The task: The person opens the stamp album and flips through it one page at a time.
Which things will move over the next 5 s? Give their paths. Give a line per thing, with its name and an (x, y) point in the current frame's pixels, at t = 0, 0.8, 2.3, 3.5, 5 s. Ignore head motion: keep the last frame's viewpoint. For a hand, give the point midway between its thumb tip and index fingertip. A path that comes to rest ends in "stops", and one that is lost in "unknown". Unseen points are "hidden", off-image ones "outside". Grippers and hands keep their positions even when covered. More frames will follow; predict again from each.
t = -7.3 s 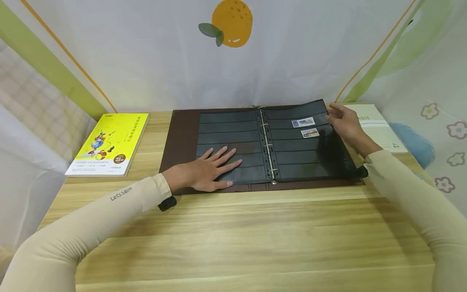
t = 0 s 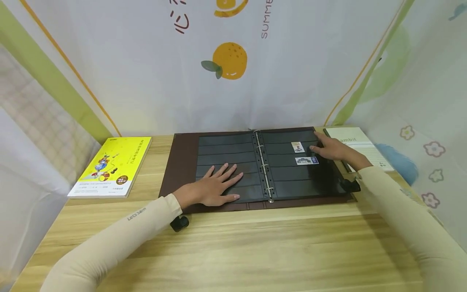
black album page with cream and blue stamps: (299, 162) (300, 160) (301, 144) (290, 137) (240, 141)
left hand: (241, 186) (241, 185) (241, 185) (266, 162) (229, 126)
right hand: (314, 139) (320, 133) (331, 123) (309, 114) (282, 126)

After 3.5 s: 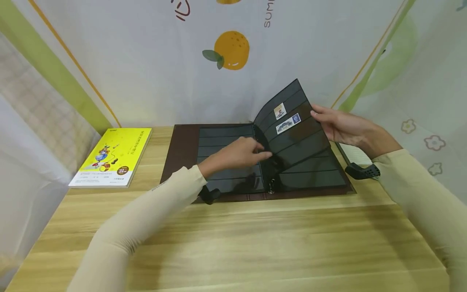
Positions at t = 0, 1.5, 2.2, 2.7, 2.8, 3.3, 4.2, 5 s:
black album page with cream and blue stamps: (292, 130) (241, 133) (229, 155) stops
black album page with orange and gray stamps: (310, 170) (310, 170) (310, 170) (310, 170) (310, 170) (310, 170) (310, 170) (300, 153)
left hand: (267, 154) (230, 118) (199, 157) (199, 174) (201, 175) (232, 179) unknown
right hand: (312, 106) (283, 118) unknown

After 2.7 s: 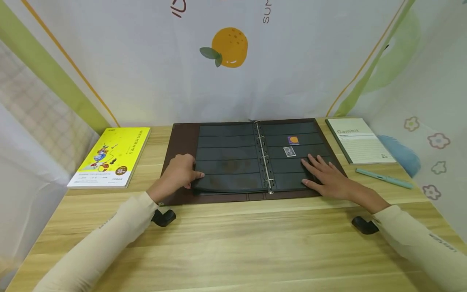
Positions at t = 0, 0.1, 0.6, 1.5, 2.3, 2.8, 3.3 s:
left hand: (198, 174) (200, 175) (231, 179) unknown

